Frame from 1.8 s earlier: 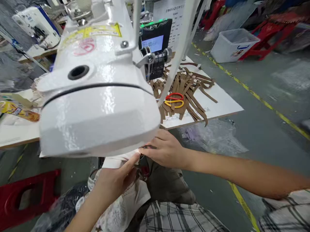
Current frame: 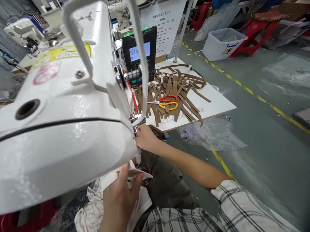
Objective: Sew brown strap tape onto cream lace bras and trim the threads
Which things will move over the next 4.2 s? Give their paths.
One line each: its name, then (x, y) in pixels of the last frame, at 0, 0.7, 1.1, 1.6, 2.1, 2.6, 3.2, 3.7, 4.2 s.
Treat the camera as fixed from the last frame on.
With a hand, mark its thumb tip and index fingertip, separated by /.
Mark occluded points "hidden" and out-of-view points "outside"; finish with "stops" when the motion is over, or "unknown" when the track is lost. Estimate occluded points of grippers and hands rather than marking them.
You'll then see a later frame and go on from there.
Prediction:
red and yellow scissors: (166, 102) (166, 102) (166, 102) (166, 102) (166, 102) (162, 106) (181, 112) (167, 189) (168, 192)
cream lace bra: (127, 177) (128, 174) (160, 185) (147, 183) (144, 177) (144, 178) (142, 184) (140, 187) (141, 188)
left hand: (138, 173)/(128, 154) (143, 180)/(122, 162) (159, 210)/(157, 187) (144, 176)/(147, 185) (142, 172)/(143, 184) (138, 175)/(142, 184) (136, 175)/(142, 176) (138, 174)/(142, 183) (135, 176)/(138, 184)
right hand: (129, 134)/(125, 129) (145, 148)/(144, 145) (156, 181)/(155, 183) (150, 172)/(144, 169) (147, 176)/(144, 176) (168, 106)/(164, 101) (180, 109)/(179, 106) (172, 193)/(162, 177) (174, 196)/(161, 180)

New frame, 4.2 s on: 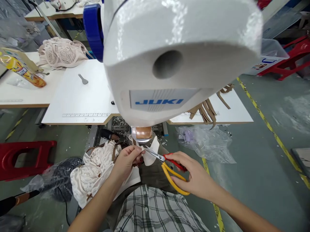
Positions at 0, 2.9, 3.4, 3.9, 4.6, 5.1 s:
red and yellow scissors: (169, 168) hidden hidden (193, 92) stops
cream lace bra: (144, 158) (132, 144) stops
left hand: (142, 147)/(142, 155) (144, 149)/(141, 129) (144, 149)/(140, 130) stops

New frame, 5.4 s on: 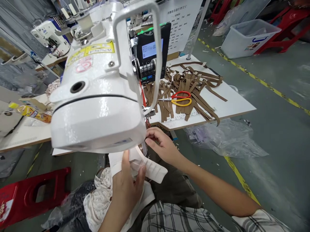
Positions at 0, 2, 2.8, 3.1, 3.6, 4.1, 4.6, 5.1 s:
cream lace bra: (135, 164) (161, 162) (162, 155) (162, 155) (162, 155) (162, 155) (162, 155) hidden
cream lace bra: hidden hidden outside (159, 230) (221, 198) (199, 183) (173, 171) (171, 169)
brown strap tape piece: hidden hidden hidden hidden hidden hidden (226, 138) (199, 154)
left hand: (140, 166)/(126, 149) (153, 184)/(151, 172) outside unknown
right hand: (147, 139)/(145, 138) (186, 156)/(188, 145) outside unknown

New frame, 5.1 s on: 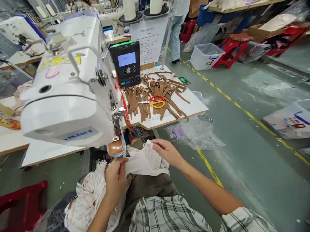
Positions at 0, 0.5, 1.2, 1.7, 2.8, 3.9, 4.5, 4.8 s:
cream lace bra: (145, 161) (140, 160) (139, 159) (140, 157) (135, 168) (132, 167) (126, 164) (126, 161)
brown strap tape piece: (167, 146) (140, 165) (138, 180) (137, 173) (137, 161) (128, 150) (122, 146) (123, 145)
left hand: (122, 163)/(127, 161) (130, 169)/(130, 174) (125, 174)/(128, 175) (127, 169)/(128, 171) (126, 170)/(129, 168) (118, 160)/(118, 162) (108, 159)/(115, 150) (106, 157)/(115, 151)
right hand: (155, 141)/(155, 144) (134, 169)/(134, 171) (132, 182)/(131, 186) (130, 174)/(132, 181) (130, 163)/(134, 169) (124, 154)/(128, 157) (118, 149)/(116, 146) (123, 151)/(121, 142)

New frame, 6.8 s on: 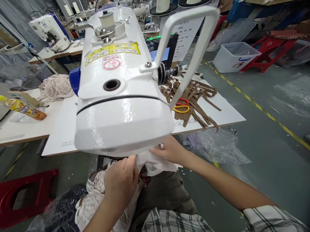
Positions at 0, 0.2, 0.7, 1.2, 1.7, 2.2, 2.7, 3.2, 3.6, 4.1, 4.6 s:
red and yellow scissors: (181, 106) (181, 106) hidden hidden hidden (179, 105) (182, 164) (151, 192) (155, 196) (160, 188) hidden
cream lace bra: (153, 162) (151, 163) (140, 205) (151, 188) (156, 188) (165, 179) (156, 187) (151, 190) (150, 186) (152, 186) (156, 186)
brown strap tape piece: hidden hidden (123, 181) (135, 174) (137, 183) (135, 184) (133, 185) (134, 189) (134, 185) (133, 179) (138, 178)
left hand: (132, 163)/(136, 154) (132, 162)/(130, 156) (119, 188)/(122, 200) (128, 173)/(132, 176) (133, 174)/(138, 181) (141, 172)/(141, 180) (133, 171)/(137, 175) (134, 177)/(137, 182) (133, 172)/(135, 179) (130, 171)/(133, 175) (129, 176)/(134, 172)
right hand: (149, 147)/(143, 137) (152, 147)/(150, 146) (129, 217)/(125, 196) (132, 180)/(131, 180) (138, 175)/(133, 171) (178, 109)/(173, 104) (187, 159)/(181, 148) (159, 191)/(152, 179) (163, 199)/(155, 183) (168, 183)/(161, 174) unknown

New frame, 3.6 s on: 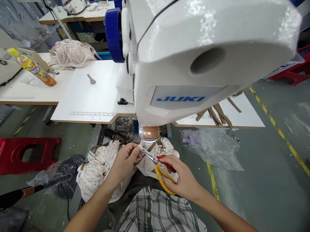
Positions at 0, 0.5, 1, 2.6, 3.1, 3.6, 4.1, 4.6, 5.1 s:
red and yellow scissors: (162, 169) (169, 162) hidden hidden hidden hidden hidden hidden hidden
cream lace bra: (155, 161) (157, 162) (159, 163) (162, 141) (163, 142) (161, 141) (157, 142) (157, 143) (165, 155)
brown strap tape piece: (139, 157) (139, 153) (143, 153) hidden hidden hidden hidden hidden (174, 152)
left hand: (140, 146)/(141, 154) (137, 145)/(139, 150) (135, 150)/(140, 149) (148, 134)/(148, 129) (148, 135)/(148, 131) (145, 135)/(145, 132) (142, 135)/(143, 132) (139, 134)/(142, 131) (159, 165)/(156, 152)
right hand: (163, 175)/(159, 161) (171, 164)/(166, 155) unknown

